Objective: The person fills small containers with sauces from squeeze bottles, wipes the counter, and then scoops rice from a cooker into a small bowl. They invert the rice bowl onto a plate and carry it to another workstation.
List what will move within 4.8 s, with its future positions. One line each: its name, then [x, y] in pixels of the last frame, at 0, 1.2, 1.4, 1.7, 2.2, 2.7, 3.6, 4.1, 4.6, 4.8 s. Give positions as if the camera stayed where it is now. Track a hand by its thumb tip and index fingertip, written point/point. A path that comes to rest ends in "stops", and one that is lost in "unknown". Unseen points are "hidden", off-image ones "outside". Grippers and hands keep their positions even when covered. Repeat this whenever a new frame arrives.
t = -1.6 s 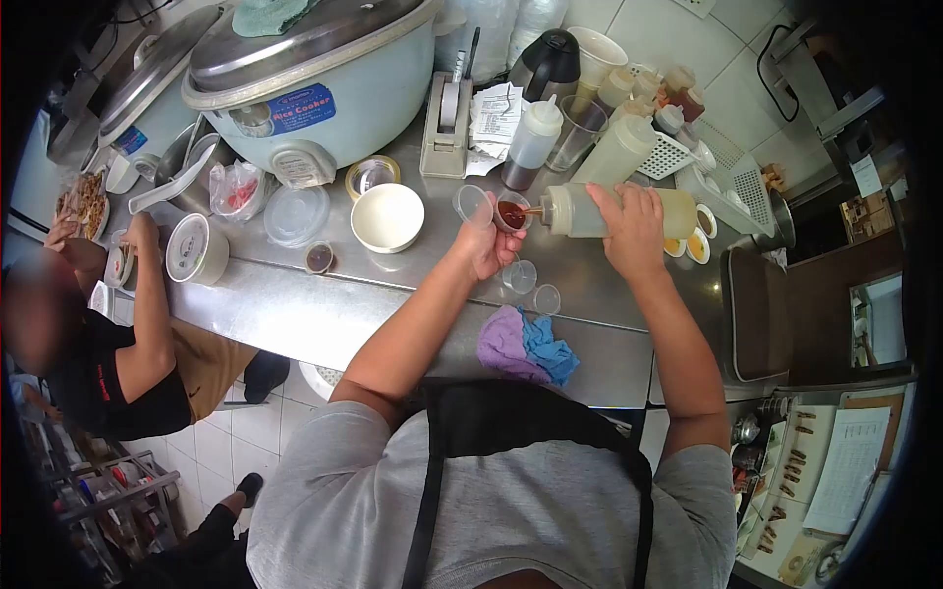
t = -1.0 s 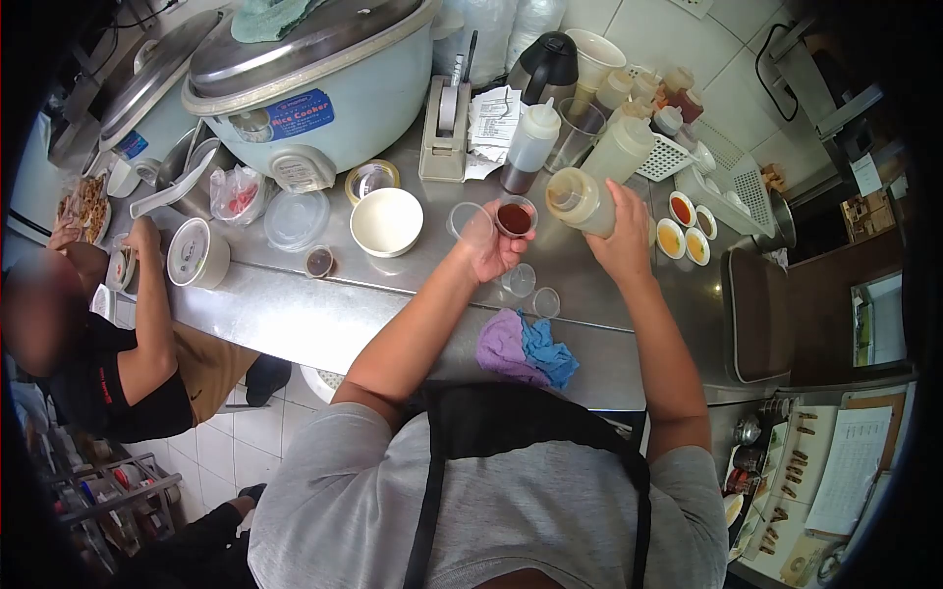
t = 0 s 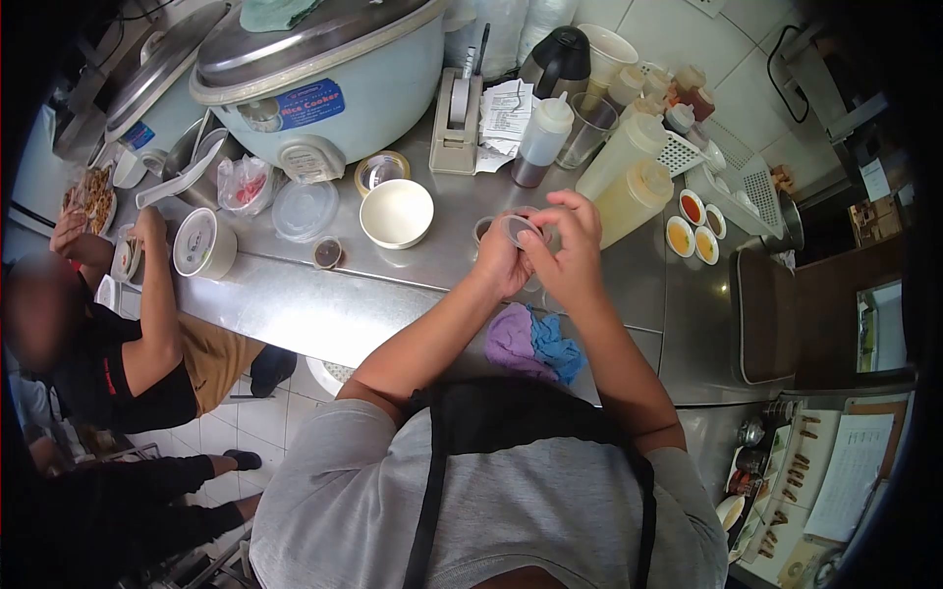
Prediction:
clear sauce cup with hinged lid: [525, 231] [515, 224] [515, 224] [515, 223] [518, 222] [523, 229] [533, 227] [525, 231] [522, 228] [506, 216]
left hand: [517, 210]/[535, 214] [499, 205]/[520, 212] [497, 205]/[520, 211] [501, 205]/[521, 210] [506, 205]/[523, 210] [516, 209]/[540, 213] [511, 182]/[540, 231] [520, 191]/[505, 226] [518, 191]/[503, 220] [514, 183]/[492, 211]
right hand: [522, 241]/[539, 223] [613, 232]/[590, 186] [612, 227]/[588, 184] [613, 226]/[589, 183] [601, 214]/[645, 181] [493, 274]/[509, 247] [537, 215]/[532, 226] [534, 209]/[518, 232] [532, 202]/[514, 230] [538, 202]/[540, 215]

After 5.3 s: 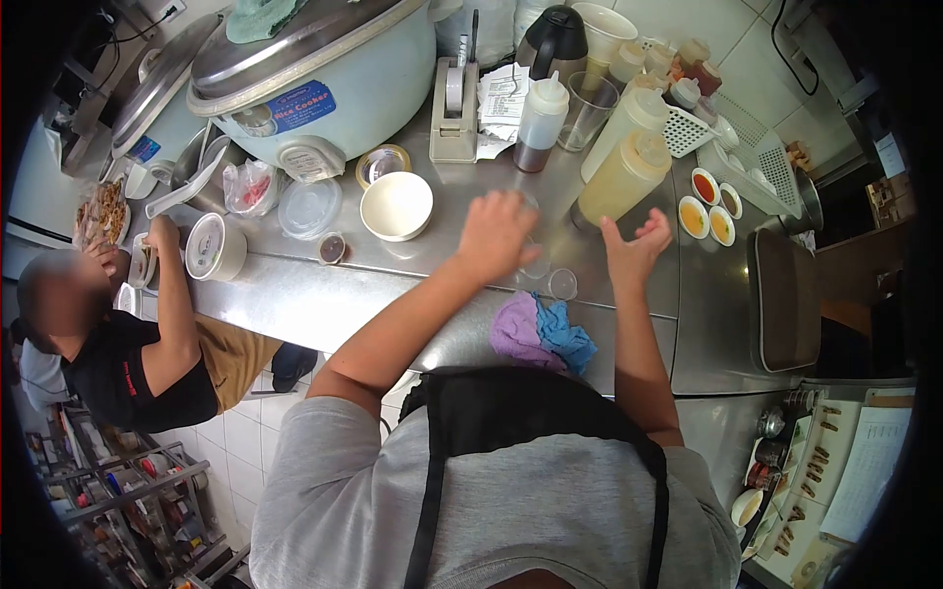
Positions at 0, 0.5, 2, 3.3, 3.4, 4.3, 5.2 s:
large yellowish squeeze bottle: [623, 180] [603, 172] [644, 193] [630, 181] stops
clear sauce cup with hinged lid: [533, 264] [545, 245] [548, 207] [565, 228] [564, 228] [564, 257] hidden
left hand: [534, 251]/[526, 214] [542, 265]/[548, 224] [556, 227]/[544, 179] [572, 255]/[554, 188] [572, 257]/[553, 187] [562, 221]/[546, 251] [497, 245]/[475, 199]
right hand: [605, 220]/[651, 209] [599, 205]/[631, 149] [642, 206]/[628, 162] [583, 212]/[557, 222] [581, 212]/[558, 223] [575, 233]/[556, 251] [470, 190]/[477, 191]

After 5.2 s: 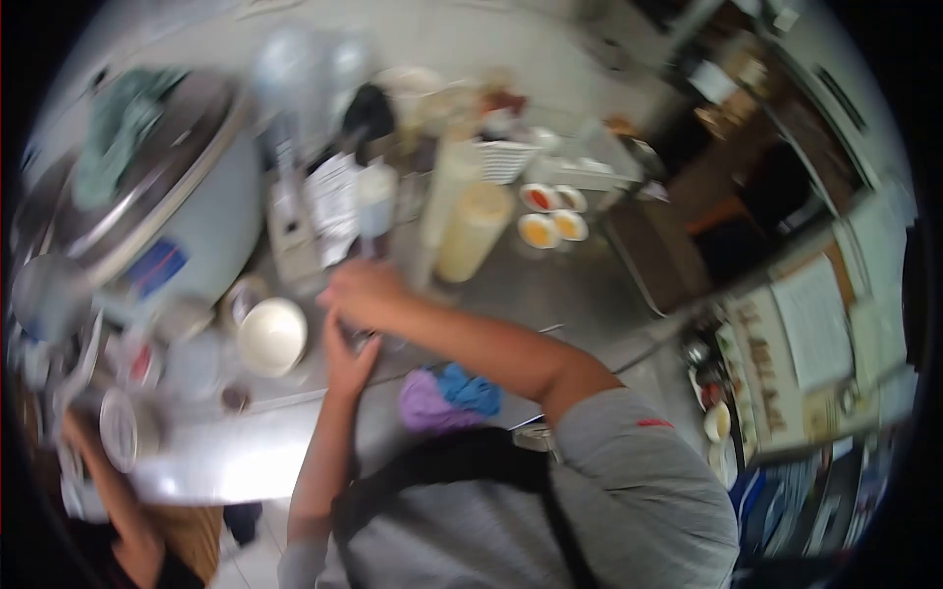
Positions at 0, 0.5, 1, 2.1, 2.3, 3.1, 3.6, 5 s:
large yellowish squeeze bottle: [471, 233] [471, 233] [471, 233] [471, 233] [472, 232] [500, 260] [502, 249] [456, 246]
clear sauce cup with hinged lid: [384, 294] [384, 294] [384, 294] [402, 345] [408, 335] [416, 302] [418, 302] [409, 308]
left hand: [375, 340]/[340, 305] [379, 328]/[361, 303] [378, 324]/[354, 301] [377, 332]/[409, 336] [383, 326]/[415, 326] [384, 298]/[417, 299] [385, 296]/[417, 297] [379, 297]/[408, 292]
right hand: [333, 301]/[340, 299] [310, 325]/[320, 304] [358, 291]/[362, 266] [484, 280]/[540, 240] [453, 261]/[501, 208] [497, 275]/[465, 255] [496, 261]/[463, 248] [408, 399]/[411, 360]

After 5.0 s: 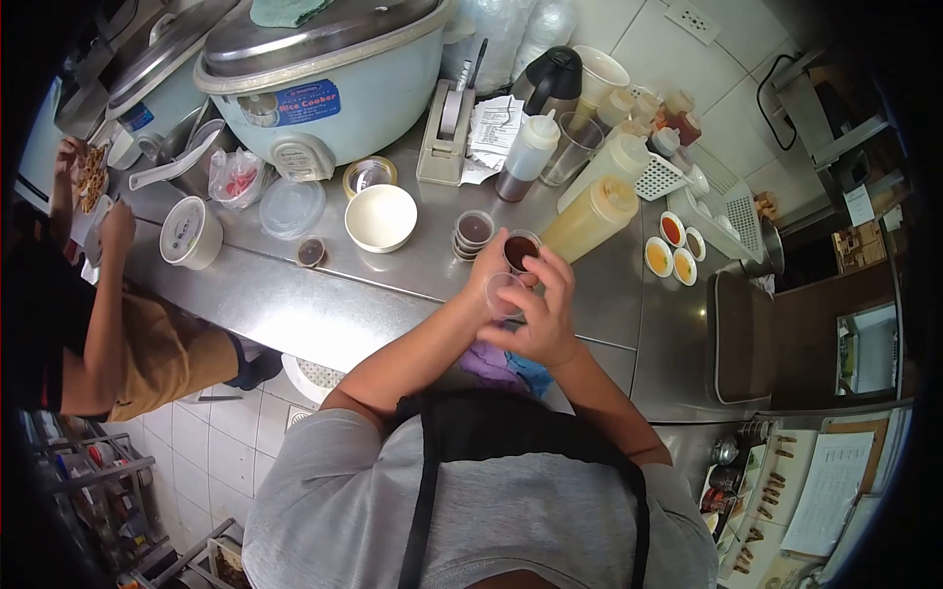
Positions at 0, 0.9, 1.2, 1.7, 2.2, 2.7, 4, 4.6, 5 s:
clear sauce cup with hinged lid: [470, 239] [470, 239] [470, 239] [470, 239] [470, 239] [468, 246] [764, 332] [776, 331] [769, 337]
clear sauce cup with hinged lid: [473, 228] [473, 228] [473, 228] [473, 228] [473, 228] [468, 236] [774, 331] stops
clear sauce cup with hinged lid: [522, 252] [526, 279] [520, 298] [518, 299] [485, 218] [471, 211] [787, 329] stops
clear lidded cup of dark sauce: [466, 250] [466, 250] [466, 250] [466, 250] [466, 250] [467, 255] [755, 336] [771, 334] [762, 339]
left hand: [501, 228]/[530, 237] [504, 244]/[528, 282] [511, 255]/[505, 288] [516, 261]/[502, 288] [454, 242]/[438, 224] [480, 264]/[461, 225] [760, 350]/[766, 330] [771, 343]/[776, 329] [762, 370]/[764, 335]
right hand: [481, 326]/[508, 289] [520, 270]/[519, 270] [514, 282]/[515, 288] [526, 277]/[511, 285] [491, 195]/[497, 205] [453, 206]/[466, 186] [698, 399]/[705, 392] stops

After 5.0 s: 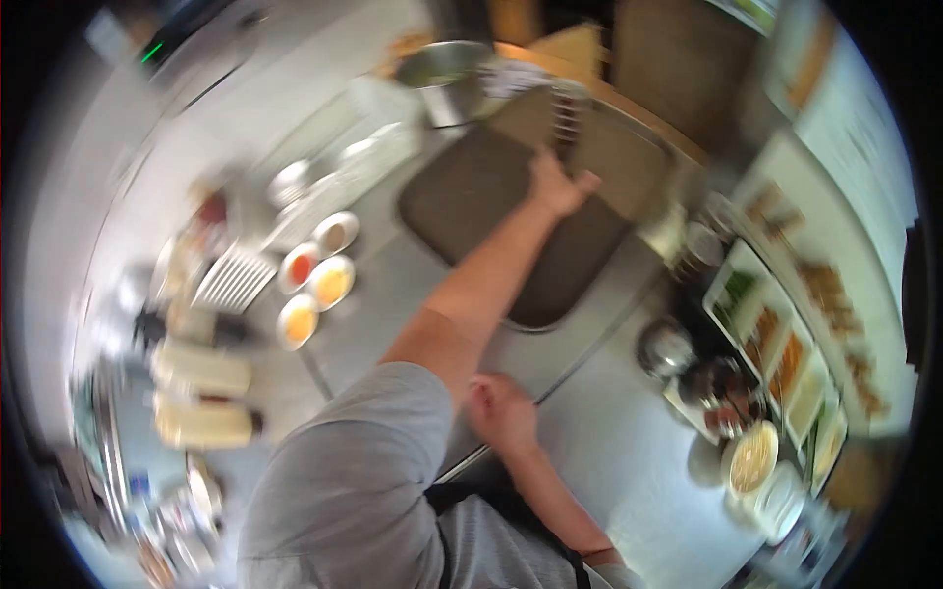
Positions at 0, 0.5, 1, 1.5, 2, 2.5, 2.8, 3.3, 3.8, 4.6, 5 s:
large yellowish squeeze bottle: [205, 423] [205, 423] [205, 423] [192, 430] [80, 259] [159, 256] stops
clear plastic bag: hidden hidden hidden hidden hidden hidden hidden [78, 285] [120, 441] [172, 536] [187, 571]
left hand: [595, 179]/[542, 143] [293, 440]/[305, 447] [221, 535]/[214, 531] [220, 531]/[200, 523] [213, 530]/[201, 524] [212, 526]/[198, 521] [210, 526]/[197, 520] [213, 529]/[200, 525] [222, 535]/[213, 533] [176, 558]/[177, 554] [176, 569]/[167, 563]
right hand: [475, 395]/[476, 380] [484, 380]/[489, 369] [193, 446]/[176, 398] [171, 439]/[157, 396] [75, 247]/[73, 202] [120, 232]/[106, 204] [110, 277]/[116, 254] [48, 248]/[55, 241] [74, 389]/[78, 385] [182, 477]/[191, 467] [237, 534]/[231, 511]

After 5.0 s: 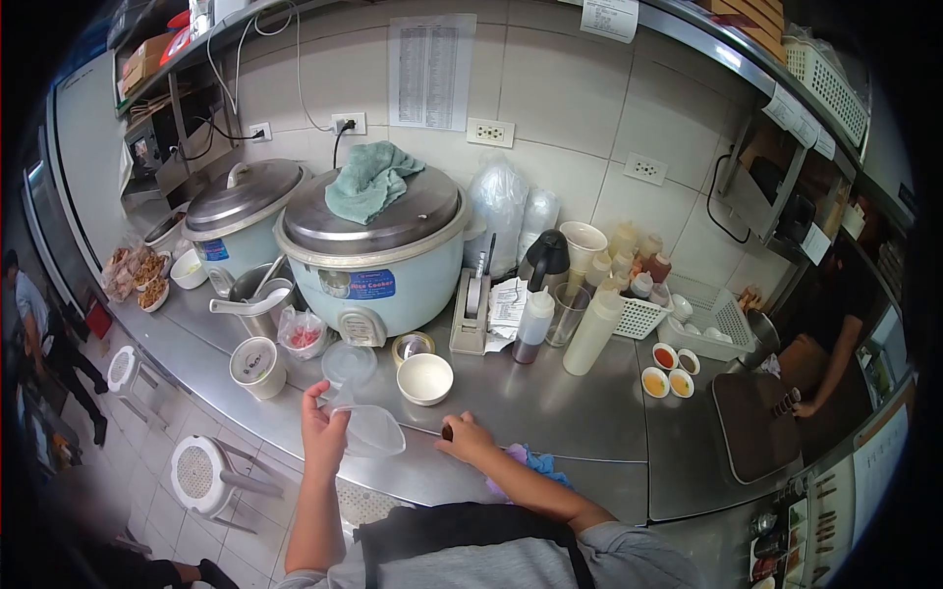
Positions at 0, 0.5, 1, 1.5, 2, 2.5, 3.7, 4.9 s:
small sealed cup of brown sauce: [449, 431] [425, 458] [408, 421] hidden hidden hidden hidden hidden
clear plastic bag: [365, 427] [373, 424] [385, 418] [430, 411] [422, 414] [409, 403] [425, 410] hidden
left hand: [346, 407]/[331, 385] [399, 418]/[392, 403] [448, 436]/[443, 436] [416, 376]/[412, 375] [411, 386]/[406, 389] [400, 391]/[393, 379] [434, 424]/[436, 404] [506, 427]/[503, 408]
right hand: [436, 449]/[452, 426] [416, 454]/[410, 442] [418, 411]/[405, 403] [401, 389]/[399, 382] [412, 414]/[414, 406] [426, 405]/[414, 373] [435, 458]/[433, 439] [466, 438]/[469, 419]

